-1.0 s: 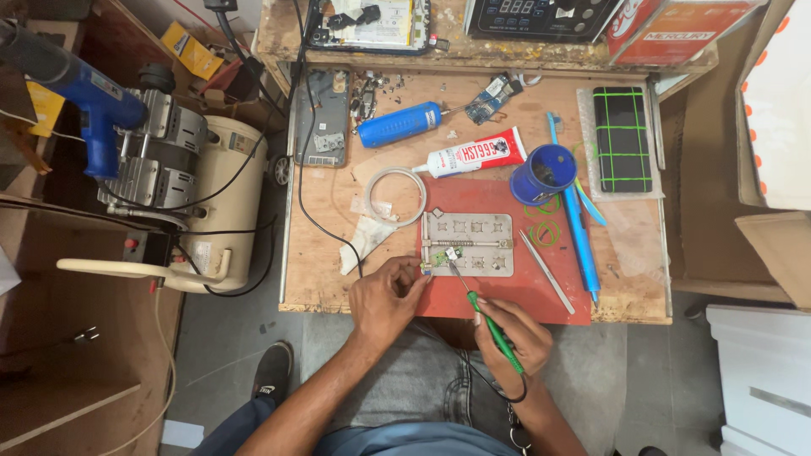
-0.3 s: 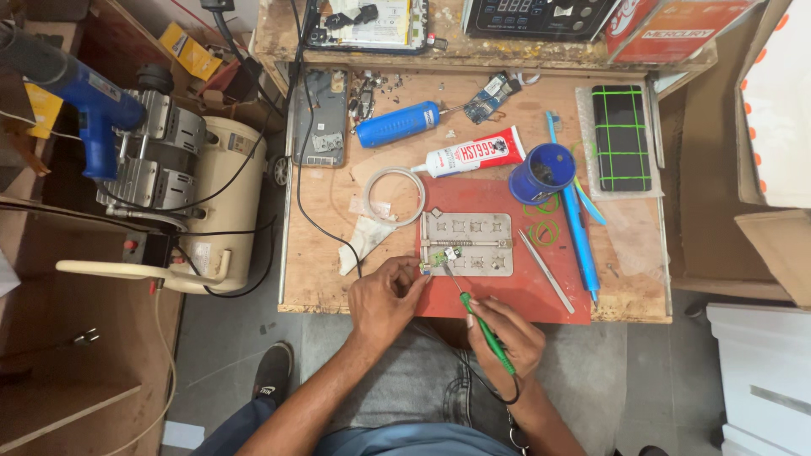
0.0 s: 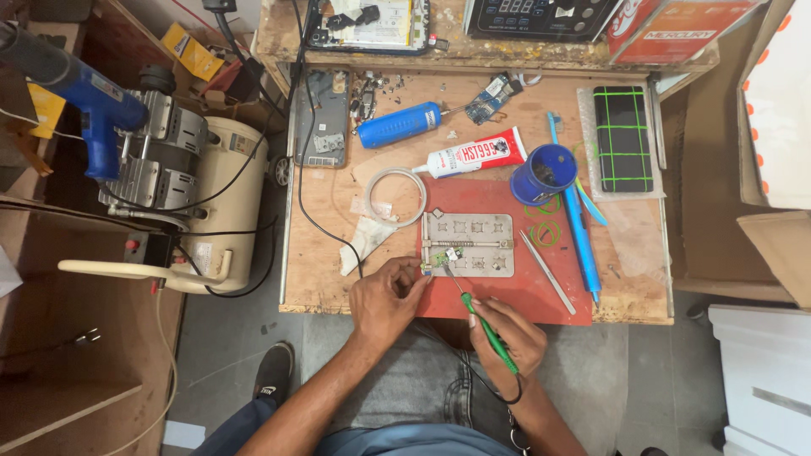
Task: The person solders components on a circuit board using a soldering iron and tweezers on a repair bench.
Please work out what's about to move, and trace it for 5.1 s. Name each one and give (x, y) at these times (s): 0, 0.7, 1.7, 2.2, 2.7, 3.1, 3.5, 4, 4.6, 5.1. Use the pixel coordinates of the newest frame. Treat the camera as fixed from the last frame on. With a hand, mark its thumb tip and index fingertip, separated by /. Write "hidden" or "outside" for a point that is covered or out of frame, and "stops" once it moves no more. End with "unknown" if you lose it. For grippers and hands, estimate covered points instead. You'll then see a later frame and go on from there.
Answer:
green-handled soldering iron: (485, 326) (484, 326) (484, 326) (484, 326) (485, 330) (486, 331) (485, 329) (485, 328) (529, 307) (545, 320)
left hand: (425, 277)/(413, 262) (425, 277)/(413, 262) (424, 278)/(412, 263) (425, 278)/(413, 263) (424, 279)/(412, 267) (423, 279)/(411, 268) (423, 279)/(412, 264) (423, 279)/(412, 264) (425, 282)/(413, 264) (432, 309)/(425, 298)
right hand: (474, 316)/(477, 300) (474, 315)/(478, 298) (473, 316)/(478, 298) (472, 316)/(477, 300) (473, 315)/(478, 302) (473, 316)/(476, 303) (473, 317)/(476, 302) (473, 315)/(477, 300) (535, 308)/(526, 295) (560, 316)/(544, 314)

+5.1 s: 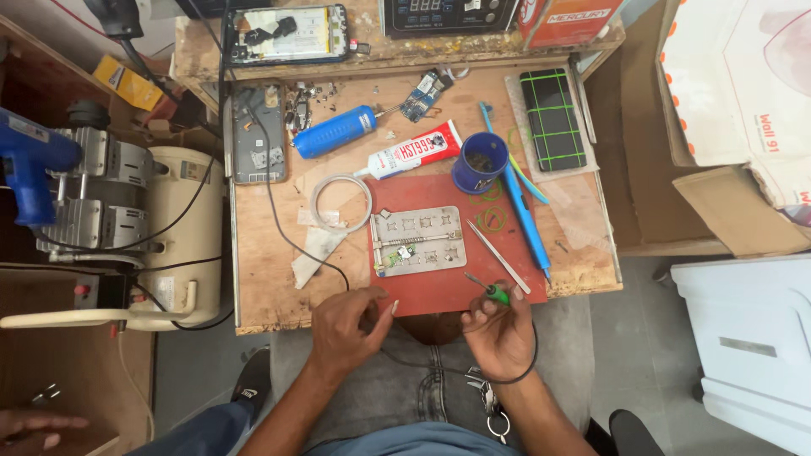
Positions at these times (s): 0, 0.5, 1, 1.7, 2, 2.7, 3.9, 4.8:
green-handled soldering iron: (503, 298) hidden hidden (337, 316) (291, 315) (269, 302) (283, 359) (286, 358)
left hand: (391, 304)/(382, 294) (412, 410)/(409, 394) (416, 427)/(410, 410) (346, 334)/(341, 318) (306, 328)/(299, 306) (291, 313)/(283, 288) (318, 373)/(307, 354) (326, 378)/(318, 352)
right hand: (517, 291)/(501, 292) (706, 448)/outside (763, 437)/outside (355, 342)/(327, 322) (374, 347)/(352, 296) (359, 330)/(354, 323) (361, 378)/(359, 370) (371, 369)/(369, 358)

